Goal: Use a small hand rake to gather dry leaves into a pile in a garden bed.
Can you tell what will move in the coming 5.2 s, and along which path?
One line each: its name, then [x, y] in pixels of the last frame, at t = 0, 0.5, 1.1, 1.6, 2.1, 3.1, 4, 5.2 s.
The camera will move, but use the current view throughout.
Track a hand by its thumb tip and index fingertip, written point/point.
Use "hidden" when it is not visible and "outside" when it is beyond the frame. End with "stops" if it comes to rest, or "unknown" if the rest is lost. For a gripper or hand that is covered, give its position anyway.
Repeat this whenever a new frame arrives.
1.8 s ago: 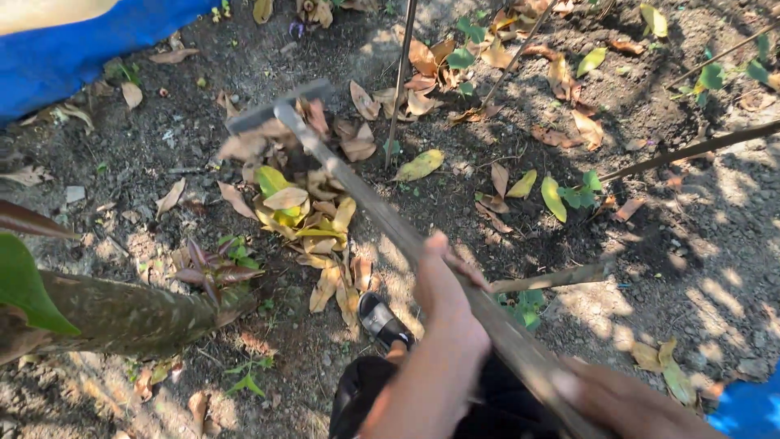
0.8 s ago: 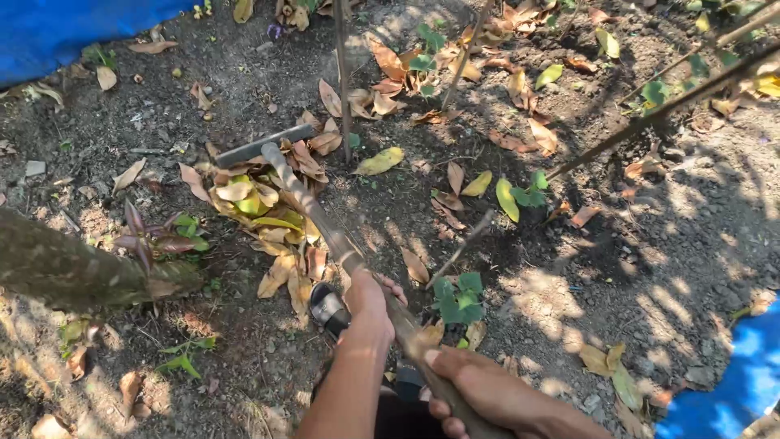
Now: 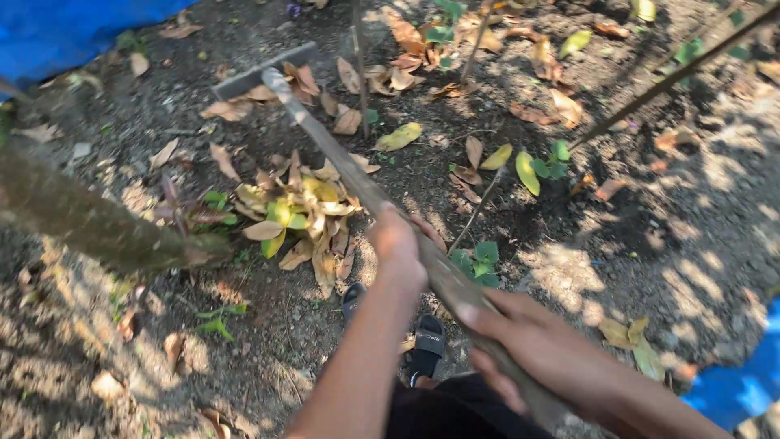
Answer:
wooden-handled rake: [363, 189] [325, 169] [355, 227] [405, 278] [361, 235] [347, 306] [283, 270] [407, 389]
pile of dry leaves: [299, 213] [299, 213] [297, 199] [335, 260] [332, 345] [273, 266] [301, 289] [301, 289]
left hand: [389, 205]/[398, 213] [347, 193]/[354, 202] [372, 249]/[383, 258] [418, 282]/[430, 290] [361, 211]/[370, 216] [398, 318]/[397, 321] [309, 264]/[320, 278] [453, 390]/[461, 400]
right hand: [460, 308]/[453, 318] [351, 254]/[355, 278] [414, 348]/[416, 357] [507, 404]/[508, 416] [449, 333]/[446, 369] outside [341, 386]/[337, 416] outside

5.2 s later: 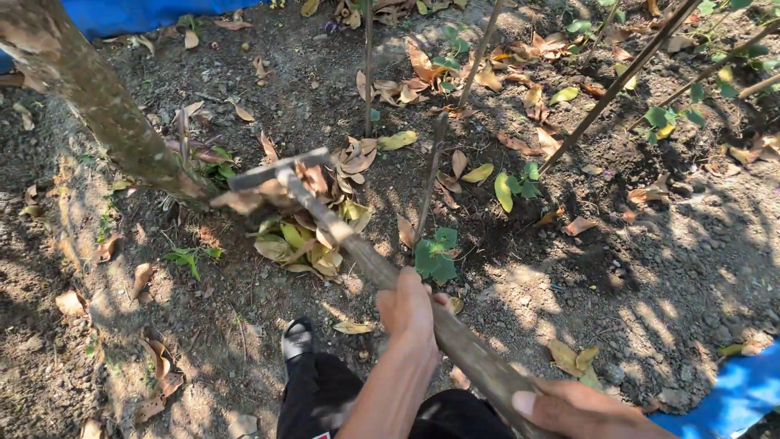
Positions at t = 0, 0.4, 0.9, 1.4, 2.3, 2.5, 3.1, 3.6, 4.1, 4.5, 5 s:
wooden-handled rake: [372, 266] [301, 166] [305, 181] [322, 220] [289, 168] [299, 161] [313, 209] [322, 278] [330, 330] [317, 238] [294, 268]
pile of dry leaves: [307, 238] [307, 238] [307, 238] [307, 238] [307, 238] [307, 238] [307, 238] [303, 231] [296, 253] [288, 235] [275, 211]
left hand: [409, 269]/[414, 284] [333, 178]/[334, 185] [334, 195]/[345, 207] [345, 240]/[357, 253] [327, 187]/[327, 189] [333, 187]/[336, 192] [332, 224]/[338, 235] [344, 297]/[352, 308] [355, 344]/[362, 360] [343, 245]/[350, 262] [319, 292]/[322, 306]
right hand: [531, 386]/[529, 387] [350, 237]/[354, 256] [335, 238]/[334, 250] [378, 327]/[375, 352] [306, 213]/[300, 232] [309, 196]/[305, 205] [320, 265]/[311, 279] [331, 374]/[325, 391] outside [310, 336]/[309, 345] [284, 370]/[284, 380]

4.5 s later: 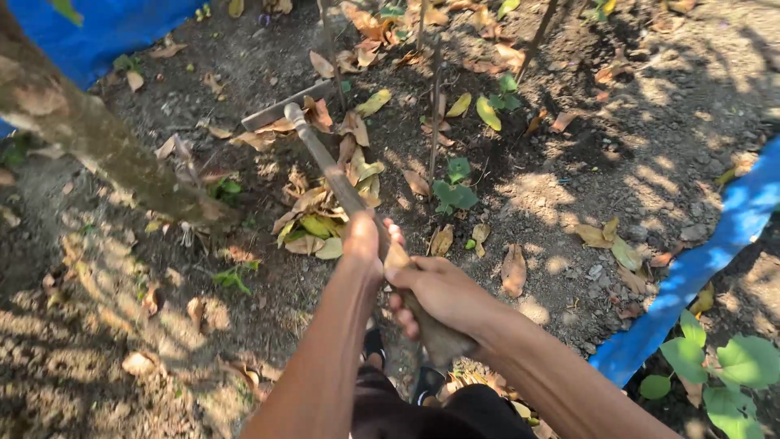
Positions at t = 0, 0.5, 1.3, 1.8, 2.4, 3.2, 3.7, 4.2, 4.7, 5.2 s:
wooden-handled rake: [350, 201] [338, 241] [397, 260] [369, 273] [367, 320] [320, 246] [345, 319] [444, 395] [379, 318] [402, 355]
pile of dry leaves: [319, 217] [299, 200] [321, 247] [321, 247] [278, 267] [282, 242] [272, 259] [350, 327] [340, 324] [314, 312]
left hand: [370, 206]/[383, 217] [365, 258]/[373, 268] [421, 262]/[427, 272] [388, 288]/[393, 293] [421, 348]/[422, 363] [346, 264]/[349, 278] [365, 312]/[377, 326] [489, 396]/[492, 412] [399, 323]/[402, 325] [406, 360]/[405, 364]
right hand: [388, 272]/[390, 282] [375, 317]/[378, 326] [465, 361]/[469, 382] [396, 362]/[402, 373] outside [361, 310]/[364, 324] outside outside [425, 421]/[434, 429] outside

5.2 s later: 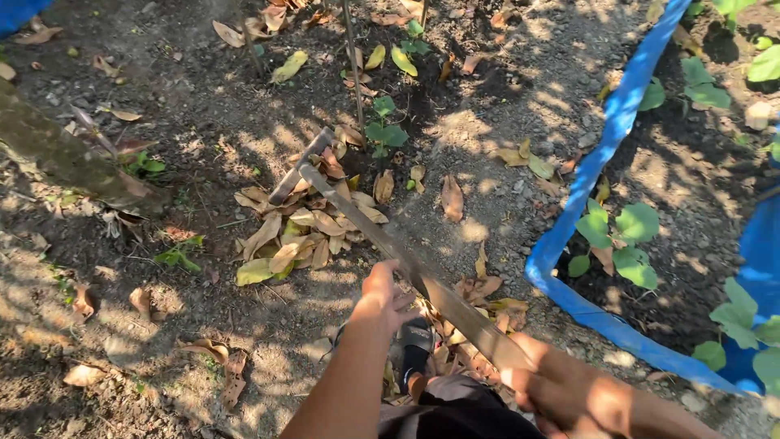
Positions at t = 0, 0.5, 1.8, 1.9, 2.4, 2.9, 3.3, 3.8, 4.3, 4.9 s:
wooden-handled rake: [392, 254] [410, 285] [478, 338] [495, 349] [419, 326] [384, 349] [448, 414] [321, 428] [327, 410] outside
pile of dry leaves: [302, 232] [308, 253] [360, 285] [376, 294] [345, 313] [335, 301] [363, 304] [363, 304] [363, 304] [419, 351]
left hand: [395, 262]/[392, 273] [453, 300]/[452, 313] [488, 341]/[490, 345] [520, 364]/[520, 365] [419, 322]/[421, 325] [381, 329]/[385, 335] [472, 395]/[484, 402] [299, 381]/[312, 364] [337, 395]/[360, 382] outside
right hand: [519, 375]/[517, 365] [463, 341]/[452, 341] outside outside outside outside outside outside outside outside

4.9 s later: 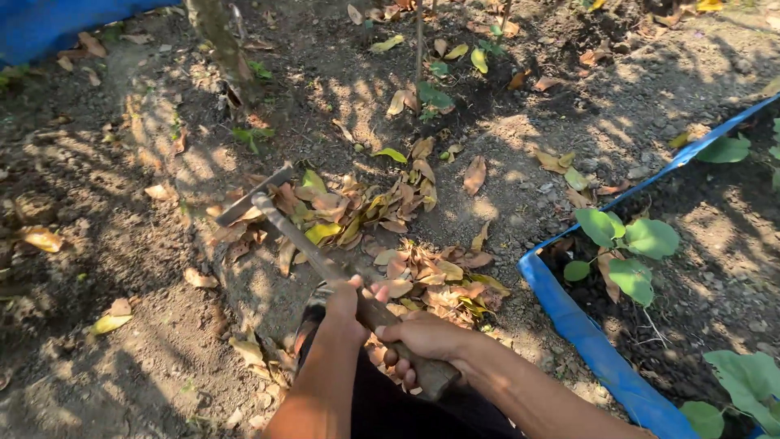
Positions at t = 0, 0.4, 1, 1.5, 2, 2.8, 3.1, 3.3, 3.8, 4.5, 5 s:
wooden-handled rake: [331, 274] [328, 285] [330, 299] [380, 358] [437, 396] [395, 231] [397, 276] [408, 299] [450, 291] [450, 272] [476, 341]
pile of dry leaves: [347, 213] [344, 224] [333, 234] [375, 289] [401, 336] [373, 299] [354, 269] [379, 268] [383, 281] [383, 281] [403, 289]
left hand: [354, 278]/[357, 282] [355, 292]/[360, 293] [351, 326]/[366, 325] [391, 357]/[402, 361] [462, 384]/[466, 393] [370, 249]/[380, 262] [399, 269]/[399, 285] [432, 309]/[434, 324] [471, 298]/[471, 309] [416, 286]/[411, 292] [491, 356]/[495, 374]
right hand: [378, 333]/[384, 346] [376, 338]/[379, 351] [375, 351]/[372, 362] outside outside [424, 256]/[419, 268] [442, 368]/[429, 378] outside outside [472, 348]/[470, 358] outside

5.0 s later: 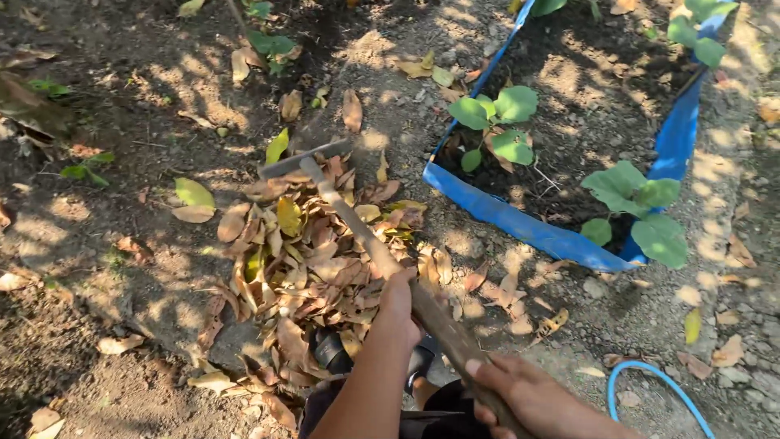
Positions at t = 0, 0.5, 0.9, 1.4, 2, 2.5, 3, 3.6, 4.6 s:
wooden-handled rake: [388, 266] [440, 227] [443, 110] [407, 193] [383, 283] [327, 198] [350, 209] [392, 313] [218, 276]
pile of dry leaves: [319, 256] [319, 260] [319, 260] [319, 260] [305, 261] [247, 278] [247, 278] [306, 290] [320, 267]
left hand: [410, 271]/[421, 284] [472, 216]/[464, 232] [430, 168]/[424, 194] [376, 211]/[373, 223] [409, 299]/[413, 316] [342, 210]/[348, 219] [332, 258]/[341, 263] [445, 317]/[432, 333] [276, 271]/[286, 278]
right hand: [467, 366]/[472, 389] [527, 328]/[533, 357] [466, 148]/[466, 158] [431, 256]/[425, 269] outside [377, 261]/[380, 279] [409, 267]/[418, 279] [480, 388]/[497, 407] [253, 321]/[257, 335]

